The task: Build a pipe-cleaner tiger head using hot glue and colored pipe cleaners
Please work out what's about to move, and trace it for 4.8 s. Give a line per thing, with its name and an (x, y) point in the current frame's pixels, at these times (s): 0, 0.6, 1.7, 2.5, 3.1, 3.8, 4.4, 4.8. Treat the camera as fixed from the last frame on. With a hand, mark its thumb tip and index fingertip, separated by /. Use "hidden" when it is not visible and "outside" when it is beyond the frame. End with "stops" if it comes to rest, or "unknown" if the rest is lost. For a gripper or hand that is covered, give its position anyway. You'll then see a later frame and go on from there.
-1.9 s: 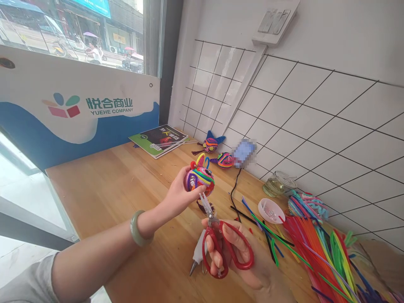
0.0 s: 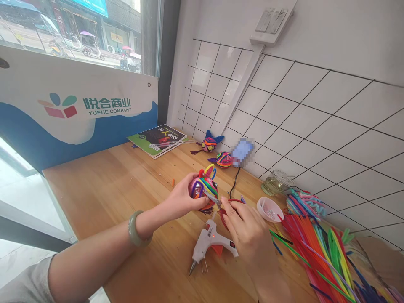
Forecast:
multicolored pipe-cleaner tiger head: (203, 190) (203, 190) (203, 191) (203, 190) (206, 197) (208, 192) (213, 200) (213, 201)
red-handled scissors: (226, 211) (226, 211) (222, 214) (221, 213) (222, 215) (245, 226) (263, 235) (263, 235)
left hand: (211, 200)/(205, 179) (211, 200)/(204, 179) (210, 200)/(204, 179) (209, 200)/(203, 179) (213, 210)/(208, 185) (215, 203)/(207, 181) (214, 219)/(215, 190) (216, 216)/(213, 189)
right hand: (229, 216)/(220, 198) (229, 214)/(220, 198) (223, 214)/(217, 201) (224, 215)/(217, 201) (220, 214)/(213, 200) (248, 211)/(246, 209) (216, 211)/(220, 190) (215, 208)/(219, 192)

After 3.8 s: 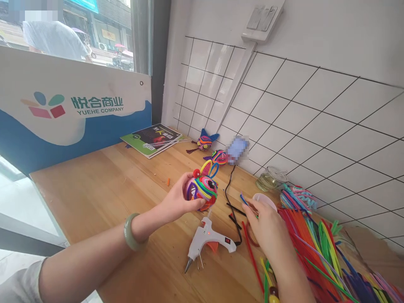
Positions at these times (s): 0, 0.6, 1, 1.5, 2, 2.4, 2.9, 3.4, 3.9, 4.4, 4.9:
multicolored pipe-cleaner tiger head: (202, 190) (207, 198) stops
red-handled scissors: (238, 222) (257, 230) stops
left hand: (208, 201)/(201, 179) (208, 217)/(209, 187) (210, 214)/(206, 186) (211, 213)/(207, 188) (212, 214)/(207, 188) (212, 215)/(208, 189) (214, 214)/(209, 190) (213, 209)/(207, 187) (212, 201)/(206, 186) (207, 194)/(207, 185) (208, 197)/(207, 187)
right hand: (242, 207)/(240, 205) (209, 208)/(214, 188) (208, 206)/(213, 189) (207, 205)/(210, 191) (207, 206)/(210, 191) (207, 207)/(208, 193) (209, 206)/(209, 192) (213, 203)/(210, 191) (214, 201)/(214, 188) (214, 202)/(214, 188) (209, 201)/(210, 188)

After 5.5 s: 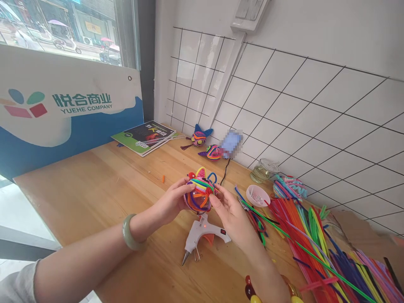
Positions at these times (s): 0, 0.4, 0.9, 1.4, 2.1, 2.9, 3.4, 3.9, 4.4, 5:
multicolored pipe-cleaner tiger head: (200, 194) (202, 196) (203, 197) (203, 197) (207, 199) (236, 184) (210, 190) (214, 189) (242, 182) (208, 187)
left hand: (197, 185)/(199, 184) (199, 189)/(202, 185) (200, 188)/(204, 184) (201, 190)/(202, 184) (197, 185)/(205, 183) (166, 153)/(168, 166) (203, 205)/(207, 200) (199, 189)/(196, 193) (166, 156)/(169, 169) (203, 199)/(204, 201)
right hand: (211, 194)/(212, 184) (208, 197)/(210, 187) (210, 198)/(209, 186) (210, 197)/(207, 186) (209, 196)/(209, 187) (249, 179)/(236, 182) (217, 187)/(209, 182) (226, 184)/(213, 186) (257, 180)/(243, 178) (218, 188)/(209, 187)

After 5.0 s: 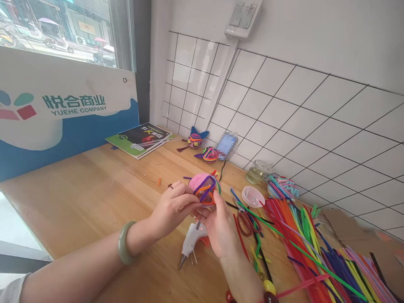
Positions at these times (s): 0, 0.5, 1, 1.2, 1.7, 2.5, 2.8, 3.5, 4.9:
multicolored pipe-cleaner tiger head: (205, 189) (213, 187) (205, 190) (204, 192) (208, 192) (209, 190) (207, 191) (224, 185) (204, 194)
left hand: (200, 201)/(201, 204) (167, 162)/(169, 168) (195, 197)/(197, 195) (196, 198)/(193, 199) (172, 160)/(170, 170) (199, 195)/(195, 195) (195, 195)/(195, 198) (134, 149)/(132, 156) (202, 194)/(204, 180)
right hand: (214, 190)/(205, 189) (220, 189)/(220, 184) (200, 200)/(209, 183) (200, 201)/(208, 185) (209, 195)/(214, 184) (206, 197)/(218, 181) (202, 200)/(215, 182) (234, 186)/(231, 180) (203, 200)/(210, 182)

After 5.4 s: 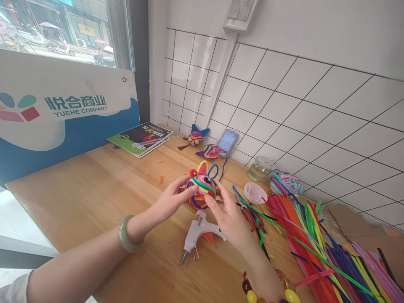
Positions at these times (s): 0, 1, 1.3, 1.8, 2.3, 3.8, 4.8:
left hand: (199, 185)/(202, 176) (199, 185)/(203, 183) (198, 185)/(203, 182) (200, 187)/(201, 182) (199, 188)/(200, 181) (202, 196)/(199, 180) (197, 188)/(204, 181)
right hand: (207, 195)/(208, 179) (208, 195)/(209, 181) (208, 195)/(211, 181) (217, 190)/(211, 180) (217, 190)/(212, 181) (215, 191)/(213, 179) (213, 191)/(212, 180)

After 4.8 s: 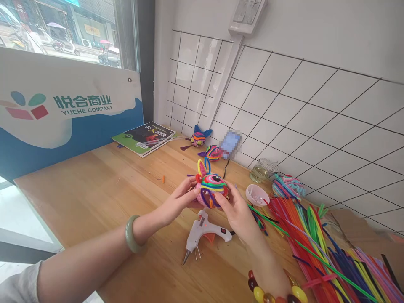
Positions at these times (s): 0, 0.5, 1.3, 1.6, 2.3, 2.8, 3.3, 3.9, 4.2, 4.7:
multicolored pipe-cleaner tiger head: (211, 190) (216, 189) (213, 189) (210, 189) (221, 184) (210, 187) (226, 184) (210, 187) (221, 184) (208, 187)
left hand: (200, 188)/(207, 182) (197, 183)/(205, 176) (206, 201)/(206, 199) (204, 199)/(203, 202) (188, 172)/(190, 185) (199, 194)/(194, 206) (187, 174)/(187, 185) (202, 201)/(199, 209) (183, 173)/(176, 188) (204, 190)/(205, 175)
right hand: (217, 191)/(215, 180) (226, 186)/(219, 181) (218, 187)/(218, 179) (213, 189)/(216, 179) (232, 182)/(226, 181) (213, 189)/(221, 177) (240, 181)/(229, 183) (222, 185)/(212, 184) (231, 183)/(224, 182) (212, 191)/(221, 175)

